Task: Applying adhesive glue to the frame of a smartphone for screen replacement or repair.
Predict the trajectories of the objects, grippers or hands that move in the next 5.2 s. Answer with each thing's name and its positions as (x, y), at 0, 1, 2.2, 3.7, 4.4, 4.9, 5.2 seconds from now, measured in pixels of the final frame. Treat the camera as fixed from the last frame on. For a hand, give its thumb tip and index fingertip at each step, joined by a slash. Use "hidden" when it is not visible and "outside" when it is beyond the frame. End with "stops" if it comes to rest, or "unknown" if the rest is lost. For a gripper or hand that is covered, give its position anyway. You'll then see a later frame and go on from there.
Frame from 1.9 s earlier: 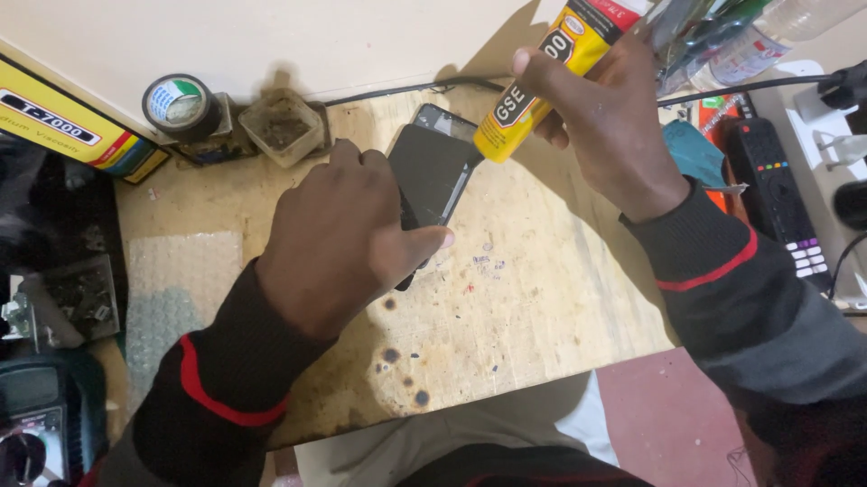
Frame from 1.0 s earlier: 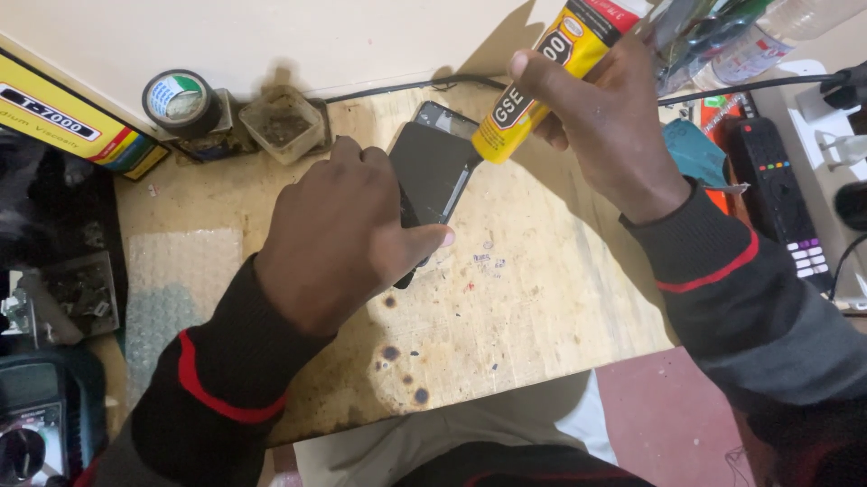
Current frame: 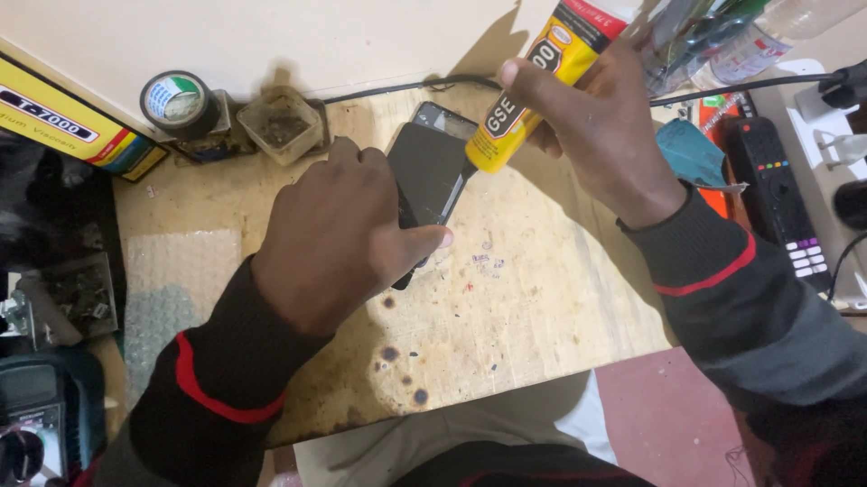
yellow T-7000 glue tube: (538, 82) (526, 98) (523, 100) (511, 118) (510, 121) (506, 122) (503, 128)
left hand: (452, 236)/(375, 223) (449, 236)/(375, 218) (449, 239)/(380, 211) (447, 242)/(376, 206) (433, 287)/(381, 202) (424, 279)/(381, 214) (420, 277)/(380, 219)
right hand: (506, 68)/(528, 89) (491, 79)/(514, 100) (486, 87)/(515, 106) (472, 108)/(495, 132) (472, 109)/(491, 132) (469, 111)/(495, 139) (468, 117)/(491, 140)

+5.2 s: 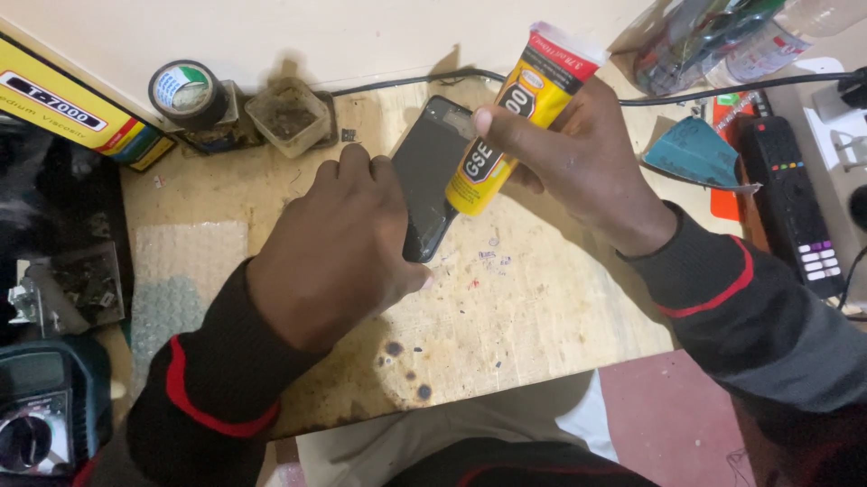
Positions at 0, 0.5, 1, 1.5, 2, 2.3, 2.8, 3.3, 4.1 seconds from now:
yellow T-7000 glue tube: (513, 123) (509, 131) (502, 140) (494, 151) (491, 156) (488, 159) (496, 151) (503, 142) (517, 126)
right hand: (478, 111)/(501, 135) (468, 120)/(498, 148) (457, 137)/(489, 155) (454, 148)/(477, 156) (451, 153)/(474, 158) (448, 155)/(475, 171) (455, 149)/(480, 158) (458, 137)/(491, 155) (473, 118)/(507, 144)

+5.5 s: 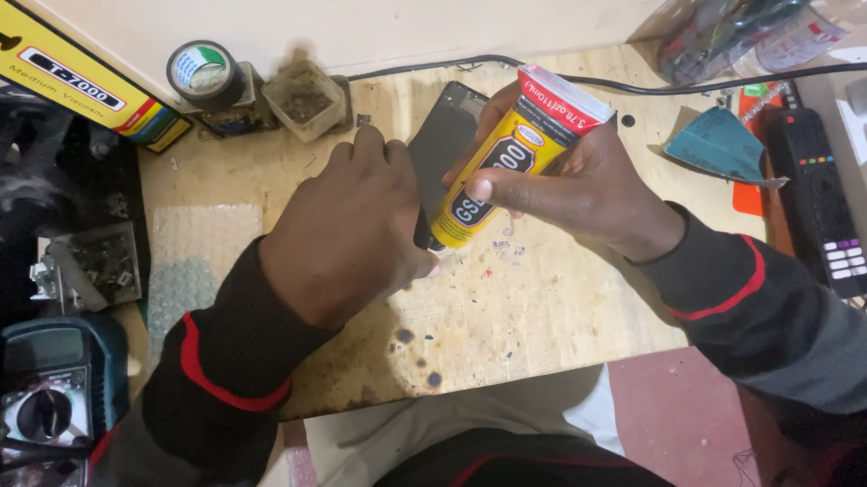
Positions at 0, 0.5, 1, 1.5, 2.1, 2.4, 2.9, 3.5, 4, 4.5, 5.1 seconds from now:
black smartphone with cracked screen: (435, 165) (433, 164) (434, 165) (441, 164) (449, 165) (446, 166) (444, 185) (444, 191) (448, 191) (454, 186) (445, 186)
yellow T-7000 glue tube: (509, 165) (516, 156) (516, 156) (585, 69) (593, 73) (575, 83) (577, 106) (569, 114) (580, 41) stops
left hand: (434, 271)/(397, 190) (436, 270)/(398, 189) (436, 273)/(398, 189) (437, 267)/(396, 207) (440, 261)/(397, 198) (442, 264)/(395, 204) (388, 259)/(384, 201) (357, 222)/(380, 200) (354, 204)/(387, 187) (367, 200)/(401, 167) (332, 215)/(395, 130)
right hand: (471, 186)/(481, 142) (477, 175)/(485, 136) (476, 179)/(484, 139) (569, 39)/(567, 48) (583, 23)/(580, 33) (556, 37)/(548, 60) (542, 73)/(544, 87) (534, 87)/(538, 88) (576, 6)/(579, 28) outside/(585, 20) outside/(579, 26)

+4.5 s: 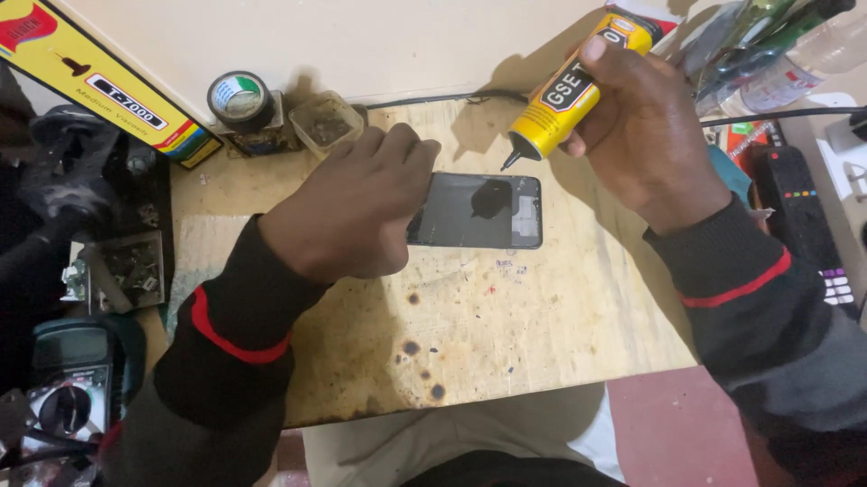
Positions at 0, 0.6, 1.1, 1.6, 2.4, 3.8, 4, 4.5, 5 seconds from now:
black smartphone with cracked screen: (463, 210) (455, 209) (449, 207) stops
yellow T-7000 glue tube: (584, 81) (578, 81) (577, 78) (577, 76) (539, 79) (464, 104) (462, 104) (468, 112) (474, 116)
left hand: (382, 220)/(415, 191) (349, 232)/(411, 157) (342, 235)/(388, 167) (351, 241)/(381, 194) (342, 234)/(382, 188) (351, 236)/(377, 125) (355, 240)/(379, 125) stops
right hand: (587, 45)/(583, 68) (582, 48)/(579, 73) (580, 46)/(577, 68) (576, 51)/(578, 66) (520, 82)/(531, 78) (437, 117)/(460, 95) (436, 119)/(459, 94) (435, 130)/(468, 89) (438, 137)/(471, 94)

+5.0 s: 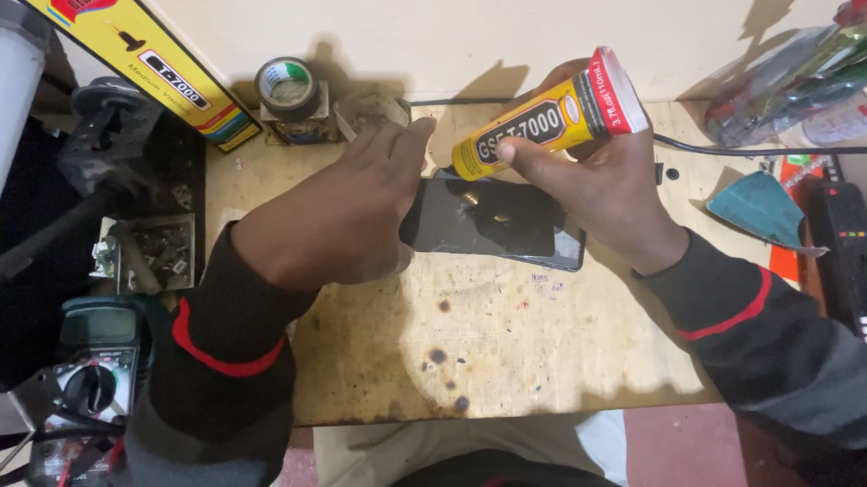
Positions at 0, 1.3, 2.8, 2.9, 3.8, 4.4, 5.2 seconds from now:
yellow T-7000 glue tube: (542, 126) (549, 120) (558, 119) (562, 120) (564, 113) (565, 112) (571, 113)
right hand: (500, 144)/(541, 102) (509, 135)/(548, 96) (517, 137)/(559, 98) (518, 136)/(562, 99) (527, 123)/(556, 101) stops

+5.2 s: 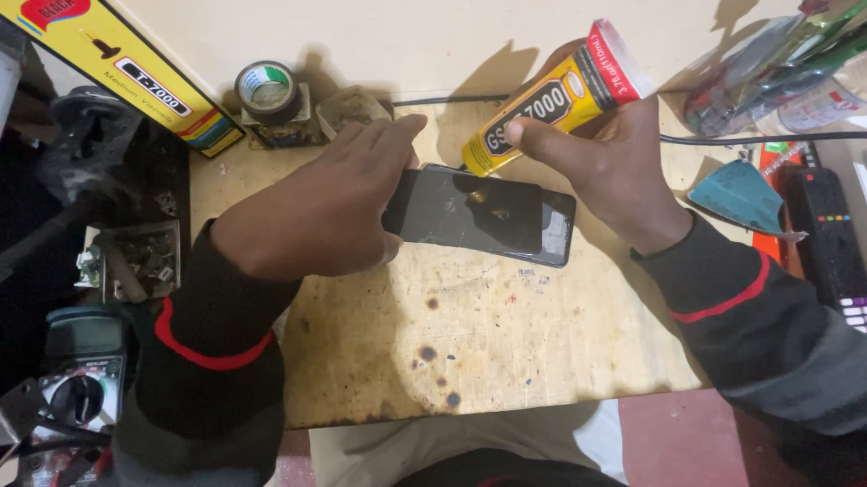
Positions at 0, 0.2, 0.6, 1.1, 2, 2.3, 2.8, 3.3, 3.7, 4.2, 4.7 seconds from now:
yellow T-7000 glue tube: (546, 107) (547, 107) (555, 106) (557, 105) (556, 107) (562, 107) (563, 107) (569, 108) (578, 104) (570, 104) (577, 105)
right hand: (507, 123)/(536, 95) (507, 121)/(533, 100) (511, 122)/(541, 96) (518, 123)/(550, 81) (517, 124)/(549, 91) (522, 122)/(554, 88) (523, 122)/(561, 80) (528, 120)/(561, 86) (535, 118)/(565, 81) (529, 118)/(562, 89) (533, 119)/(567, 90)

